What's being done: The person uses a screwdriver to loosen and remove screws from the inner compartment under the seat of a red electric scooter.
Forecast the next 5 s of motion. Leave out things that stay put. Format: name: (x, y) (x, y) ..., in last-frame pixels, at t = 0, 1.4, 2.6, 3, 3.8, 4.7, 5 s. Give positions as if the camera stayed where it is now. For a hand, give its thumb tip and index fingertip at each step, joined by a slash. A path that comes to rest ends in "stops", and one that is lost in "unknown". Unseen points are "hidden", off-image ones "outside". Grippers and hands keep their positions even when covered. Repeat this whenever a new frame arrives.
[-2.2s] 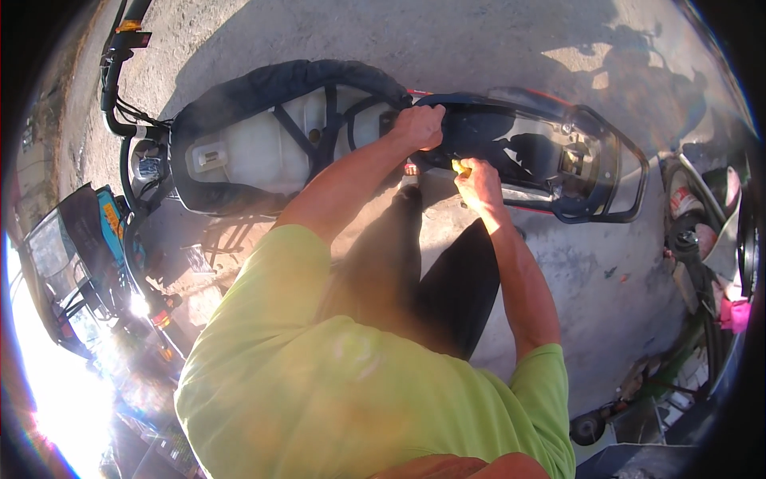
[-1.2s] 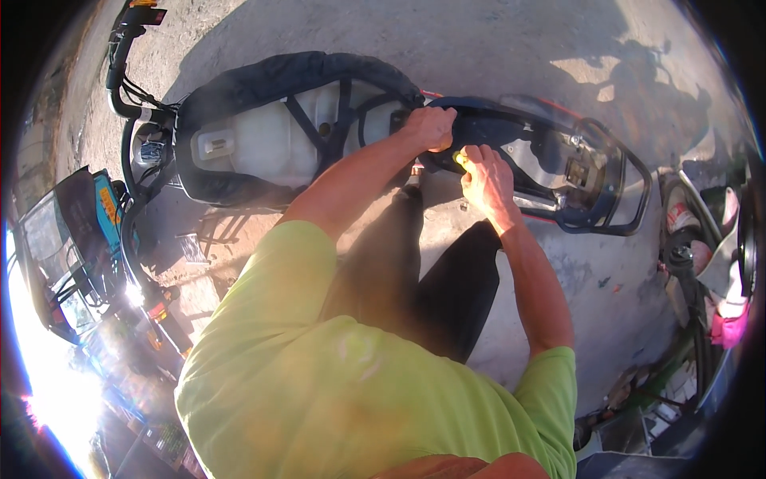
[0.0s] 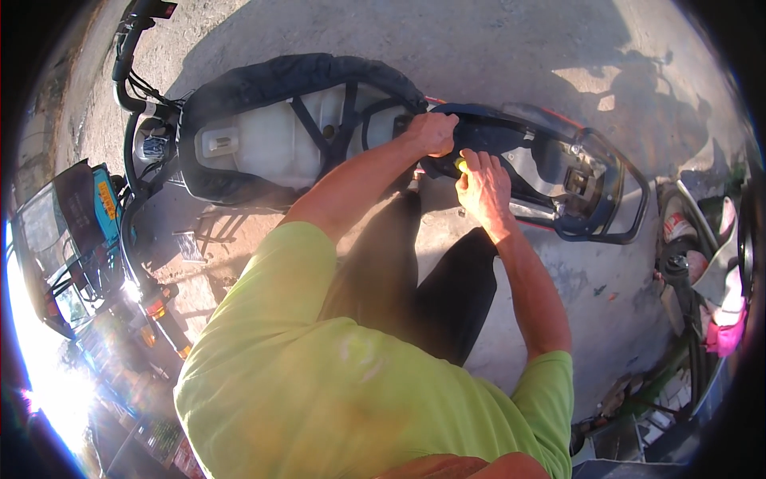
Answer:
yellow-handled screwdriver: (462, 165) (465, 165) (466, 166) (467, 164) (466, 167) (557, 187) (558, 189)
right hand: (463, 169)/(468, 154) (465, 162)/(472, 147) (467, 170)/(471, 156) (467, 166)/(473, 152) (468, 172)/(471, 153) (561, 204)/(565, 188) (564, 207)/(571, 194)

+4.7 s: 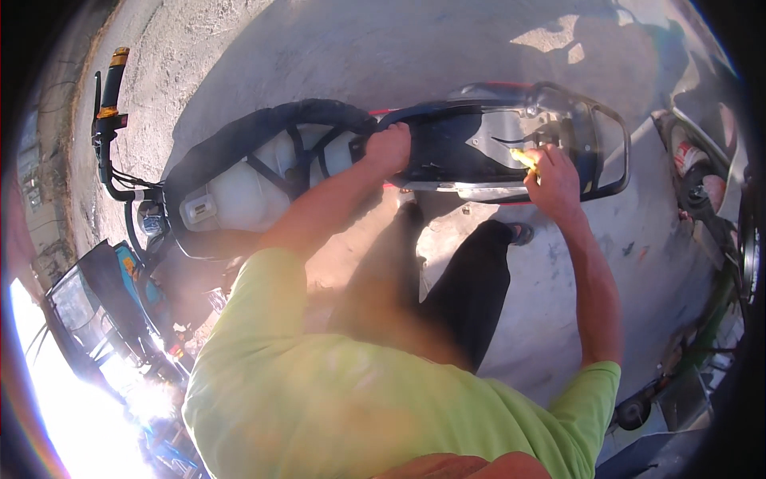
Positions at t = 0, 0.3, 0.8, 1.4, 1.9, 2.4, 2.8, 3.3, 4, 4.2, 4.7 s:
yellow-handled screwdriver: (522, 157) (527, 158) (527, 156) (526, 158) (524, 160) (526, 162) (529, 165) (518, 145) (410, 119) (405, 120) (410, 126)
left hand: (401, 147)/(402, 133) (409, 157)/(410, 148) (407, 156)/(407, 147) (405, 159)/(406, 153) (395, 155)/(398, 147) (397, 108)/(393, 109) (410, 99)/(401, 112) (410, 99)/(399, 112) (402, 91)/(398, 105) (391, 85)/(392, 95) (388, 85)/(389, 89)
right hand: (533, 172)/(530, 155) (540, 174)/(543, 159) (531, 174)/(540, 159) (535, 177)/(541, 160) (534, 177)/(538, 157) (538, 179)/(541, 158) (538, 180)/(541, 161) (528, 153)/(524, 139) (419, 108)/(410, 109) (415, 110)/(406, 110) (419, 116)/(407, 118)

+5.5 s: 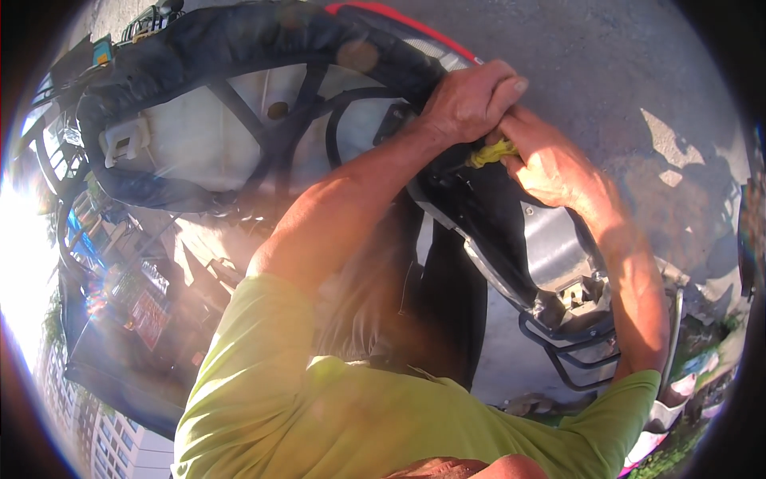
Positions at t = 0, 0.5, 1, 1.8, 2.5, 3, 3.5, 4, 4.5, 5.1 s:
yellow-handled screwdriver: (487, 154) (478, 152) (482, 149) (483, 148) (485, 131) (477, 128) (465, 111) (470, 115) (472, 125) (483, 133)
left hand: (519, 83)/(510, 80) (511, 77)/(508, 74) (514, 80)/(508, 77) (511, 124)/(537, 109) (501, 119)/(518, 101) (513, 128)/(498, 85) (486, 104)/(471, 79) (498, 115)/(496, 86) (498, 123)/(501, 93) (495, 137)/(502, 105)
right hand: (508, 154)/(500, 136) (492, 137)/(501, 110) (496, 139)/(502, 107) (496, 143)/(496, 99) (516, 205)/(553, 190) (486, 218)/(503, 203) (422, 155)/(422, 153) (417, 152)/(414, 147) (424, 159)/(419, 155) (423, 161)/(422, 154)

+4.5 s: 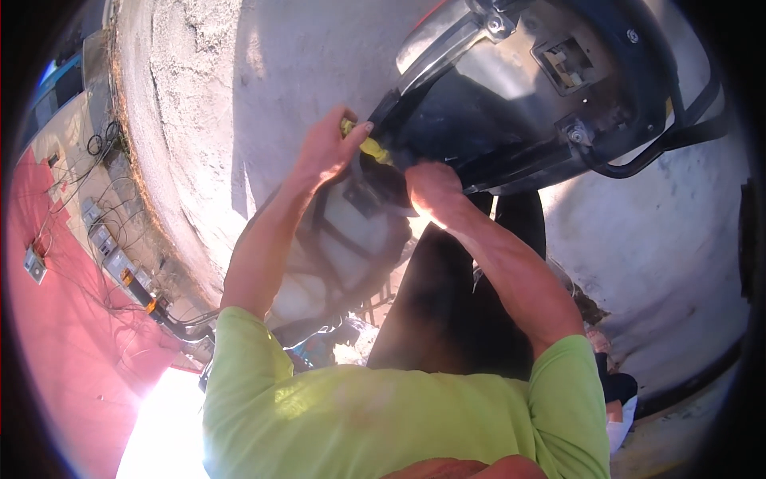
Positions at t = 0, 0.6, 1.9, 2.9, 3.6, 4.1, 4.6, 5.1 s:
yellow-handled screwdriver: (372, 148) (376, 143) (376, 146) (388, 146) (385, 145) (379, 148) (370, 153) (328, 178)
left hand: (367, 130)/(354, 119) (376, 136)/(361, 121) (381, 129)/(366, 118) (388, 122)/(368, 119) (390, 126)/(370, 114) (381, 132)/(366, 119) (372, 141)/(366, 117) (320, 170)/(309, 160)
right hand: (417, 188)/(416, 190) (425, 189)/(425, 186) (425, 186)/(428, 188) (449, 177)/(439, 176) (443, 177)/(441, 177) (442, 179)/(438, 178) (439, 182)/(435, 176) (427, 184)/(442, 175)

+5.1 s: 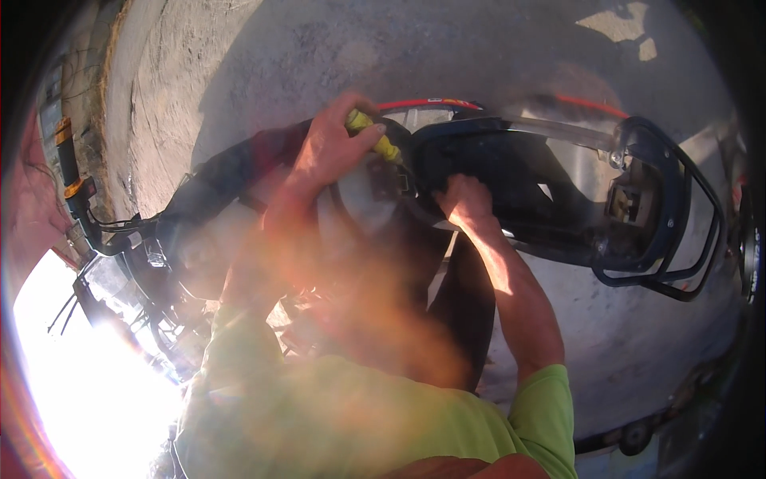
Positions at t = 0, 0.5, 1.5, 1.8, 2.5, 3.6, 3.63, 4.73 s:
yellow-handled screwdriver: (381, 143) (372, 177) (370, 176) (370, 177) (372, 179) (406, 171) (400, 177) (387, 201)
small black plastic cover: hidden (436, 178) (436, 178) (436, 178) (443, 167) (446, 170) (446, 170) (541, 185)
left hand: (380, 130)/(371, 111) (366, 170)/(361, 154) (360, 175)/(356, 157) (361, 176)/(357, 159) (363, 176)/(359, 159) (405, 188)/(403, 173) (401, 184)/(399, 170) (372, 184)/(371, 174)
right hand: (435, 195)/(450, 194) (444, 197)/(449, 193) (446, 196)/(450, 186) (447, 194)/(449, 183) (437, 178)/(459, 151) (457, 178)/(460, 155) (457, 178)/(460, 155) (526, 202)/(535, 173)

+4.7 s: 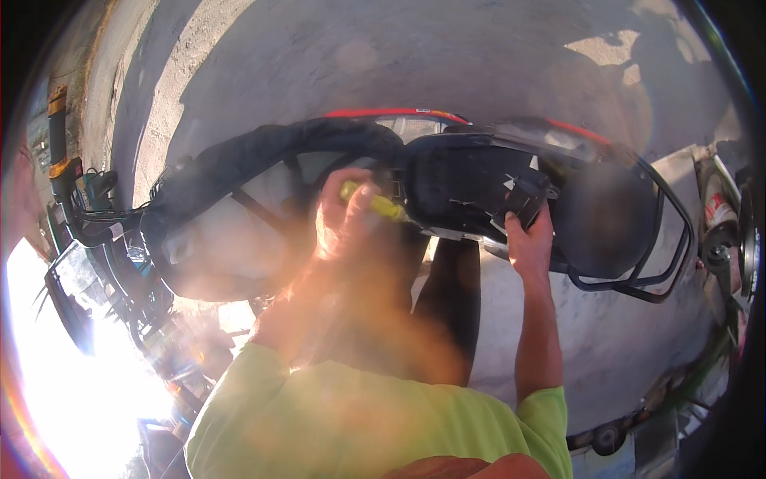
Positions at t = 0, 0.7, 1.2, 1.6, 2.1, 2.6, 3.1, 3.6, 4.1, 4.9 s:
yellow-handled screwdriver: (382, 206) (431, 262) (409, 250) (411, 251) (404, 263) (428, 257) (428, 259) (403, 274) (435, 306) (432, 321)
small black plastic cover: (524, 198) (500, 209) (459, 200) (464, 204) (481, 215) (492, 211) (491, 216) (483, 201) (481, 219) (409, 290)
left hand: (369, 188)/(368, 179) (471, 225)/(471, 212) (442, 212)/(440, 200) (444, 215)/(442, 206) (453, 229)/(454, 215) (451, 211)/(465, 220) (461, 220)/(475, 226) (461, 221)/(458, 207) (465, 264)/(460, 262) (420, 294)/(419, 296)
right hand: (509, 213)/(519, 187) (483, 226)/(490, 209) (565, 244)/(587, 227) (560, 237)/(583, 225) (499, 248)/(519, 222) (510, 222)/(514, 197) (517, 210)/(513, 192) (505, 193)/(503, 183) (517, 231)/(519, 203) (528, 241)/(528, 210)

